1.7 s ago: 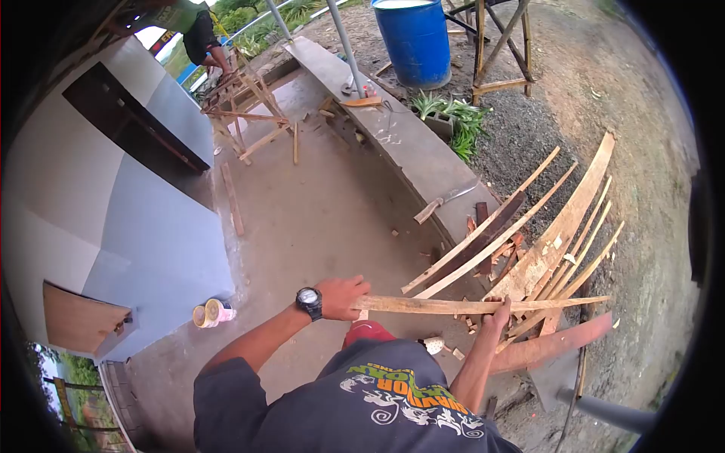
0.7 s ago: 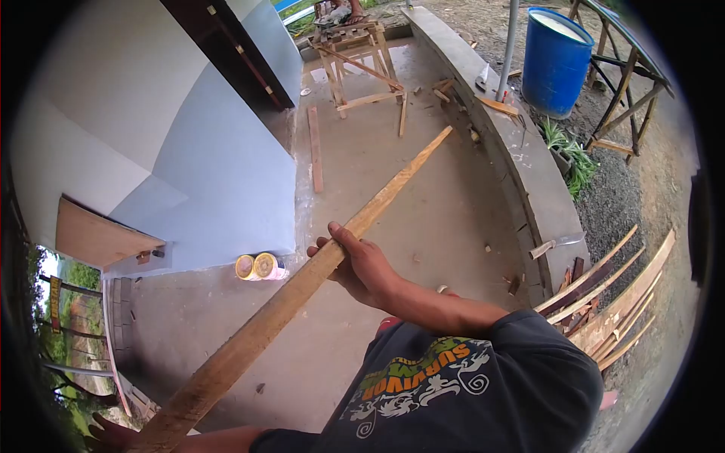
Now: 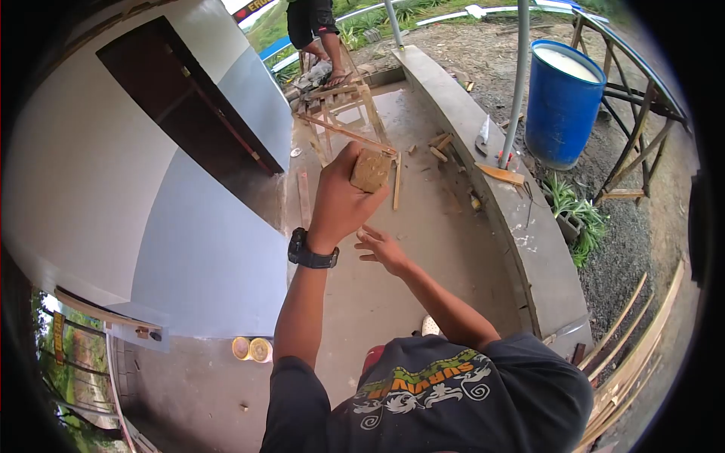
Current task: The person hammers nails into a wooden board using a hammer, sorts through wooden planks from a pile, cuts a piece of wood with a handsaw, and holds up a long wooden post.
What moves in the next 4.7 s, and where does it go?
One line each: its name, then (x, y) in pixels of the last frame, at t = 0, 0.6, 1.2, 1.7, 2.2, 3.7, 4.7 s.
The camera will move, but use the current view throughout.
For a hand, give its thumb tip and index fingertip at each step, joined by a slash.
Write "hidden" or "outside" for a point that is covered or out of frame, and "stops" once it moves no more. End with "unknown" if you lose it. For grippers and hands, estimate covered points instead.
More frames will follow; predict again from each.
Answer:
long wooden post: (370, 171) (435, 144) (486, 134) (471, 140) (454, 189) (512, 206) (542, 239)
handsaw with black handle: (484, 136) (484, 136) (484, 136) (484, 136) (484, 136) (592, 207) (623, 288)
left hand: (384, 179)/(371, 172) (522, 130)/(511, 112) (522, 119)/(520, 135) (526, 142)/(531, 135) (535, 192)/(537, 192) (548, 223)/(554, 212) (587, 270)/(586, 256)
right hand: (360, 232)/(364, 225) (459, 146)/(469, 143) (480, 141)/(490, 150) (499, 152)/(503, 157) (479, 142)/(479, 142) (581, 229)/(592, 227) (621, 309)/(622, 313)

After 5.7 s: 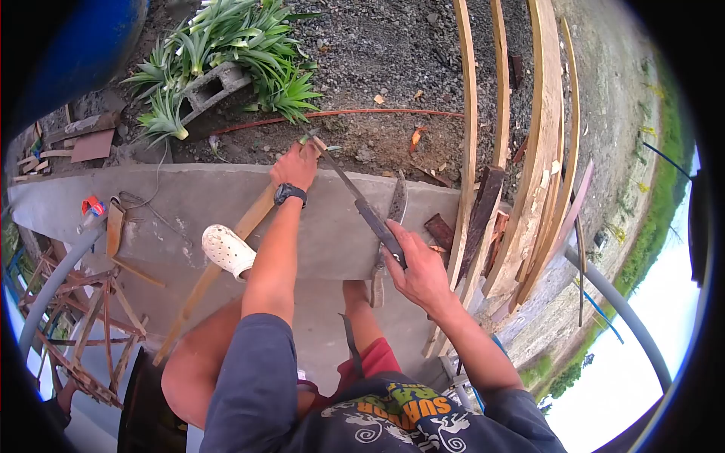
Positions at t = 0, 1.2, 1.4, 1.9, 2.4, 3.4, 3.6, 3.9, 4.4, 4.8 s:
handsaw with black handle: (362, 206) (345, 182) (335, 168) (339, 163) (325, 145) (375, 207) (362, 199) (353, 189) (342, 184) (304, 144)
right hand: (389, 256)/(393, 223) (375, 223)/(376, 191) (364, 205)/(366, 174) (362, 207)/(363, 179) (345, 193)/(342, 161) (401, 264)/(401, 226) (393, 249)/(393, 216) (385, 231)/(385, 201) (375, 219)/(375, 193) (331, 171)/(331, 149)

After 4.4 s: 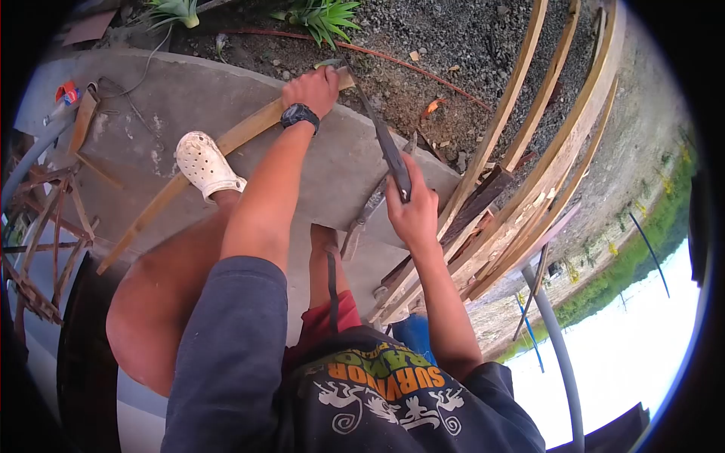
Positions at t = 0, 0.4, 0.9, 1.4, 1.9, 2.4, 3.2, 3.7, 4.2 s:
handsaw with black handle: (382, 134) (350, 73) (350, 68) (351, 71) (349, 67) (351, 66) (412, 220) stops
right hand: (393, 182)/(403, 155) (361, 112)/(371, 89) (358, 103)/(370, 80) (357, 101)/(368, 79) (356, 98)/(367, 74) (355, 98)/(368, 71) (419, 267)/(434, 238) (423, 274)/(436, 244) (418, 266)/(433, 237)

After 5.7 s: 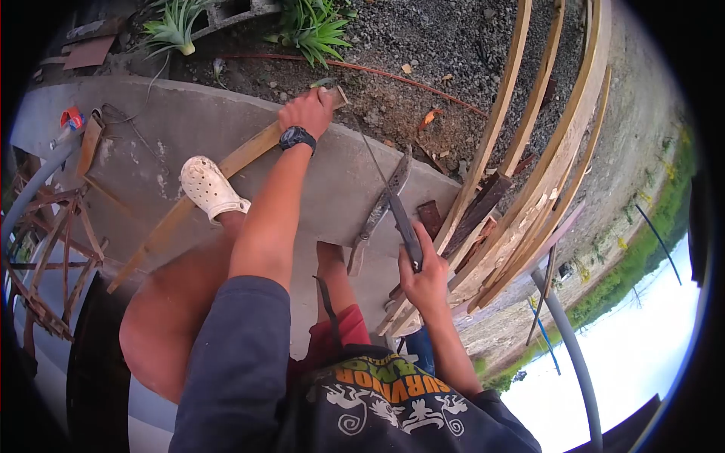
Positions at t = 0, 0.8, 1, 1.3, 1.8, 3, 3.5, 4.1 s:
handsaw with black handle: (393, 198) (353, 114) (379, 170) (358, 124) (361, 133) (347, 105) (341, 96) (352, 115)
right hand: (404, 251)/(416, 220) (364, 150)/(371, 123) (391, 217)/(399, 186) (369, 164)/(376, 136) (371, 172)/(377, 145) (356, 148)/(365, 119) (352, 136)/(362, 107) (363, 154)/(372, 126)

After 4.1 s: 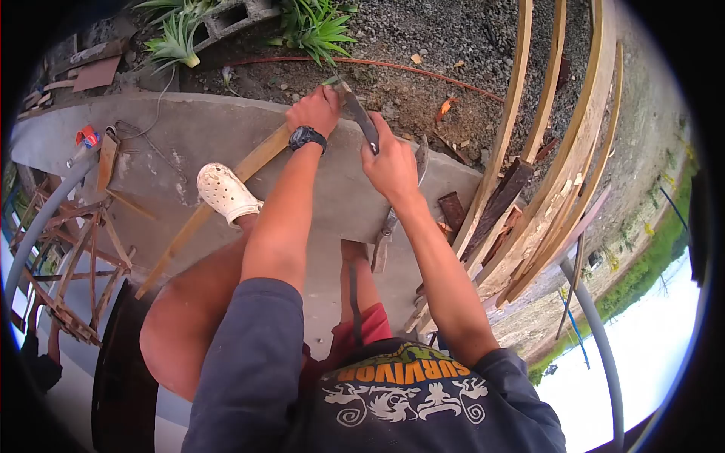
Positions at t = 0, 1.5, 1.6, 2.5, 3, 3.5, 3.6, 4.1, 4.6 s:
handsaw with black handle: (357, 110) (350, 96) (363, 118) (363, 119) (379, 146) (381, 149) (352, 101) (362, 113) (377, 136)
right hand: (373, 149)/(379, 119) (362, 132)/(368, 103) (376, 158)/(383, 126) (378, 159)/(384, 129) (395, 192)/(402, 161) (399, 196)/(404, 164) (370, 144)/(375, 112) (378, 152)/(381, 125) (394, 190)/(402, 154)

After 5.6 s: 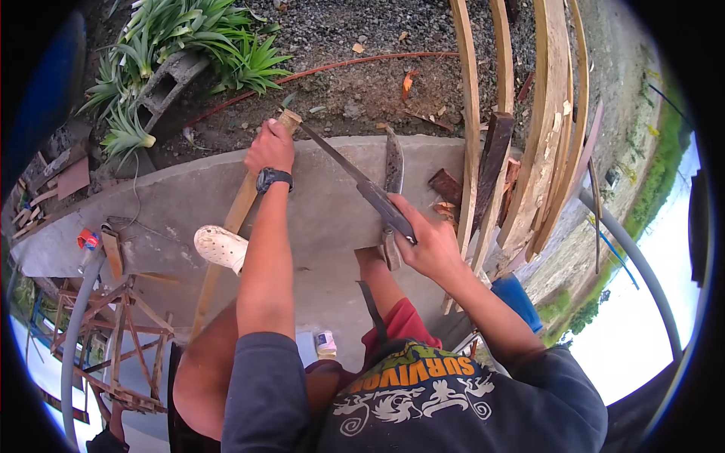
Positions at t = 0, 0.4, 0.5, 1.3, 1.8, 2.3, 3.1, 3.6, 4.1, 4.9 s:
long wooden post: (232, 222) (231, 225) (230, 225) (231, 225) (234, 234) (233, 261) (210, 349) outside outside outside
handsaw with black handle: (365, 185) (365, 185) (373, 191) (349, 145) (355, 174) (347, 167) (358, 123) (358, 123) hidden hidden
left hand: (271, 121)/(269, 129) (271, 119)/(271, 127) (272, 119)/(271, 128) (274, 129)/(273, 136) (271, 122)/(270, 131) (273, 119)/(271, 126) (275, 336)/(249, 329) outside outside outside
right hand: (398, 235)/(395, 196) (394, 229)/(388, 190) (403, 238)/(397, 200) (371, 185)/(367, 151) (355, 251)/(362, 226) (355, 240)/(355, 218) (348, 332)/(350, 320) outside outside outside

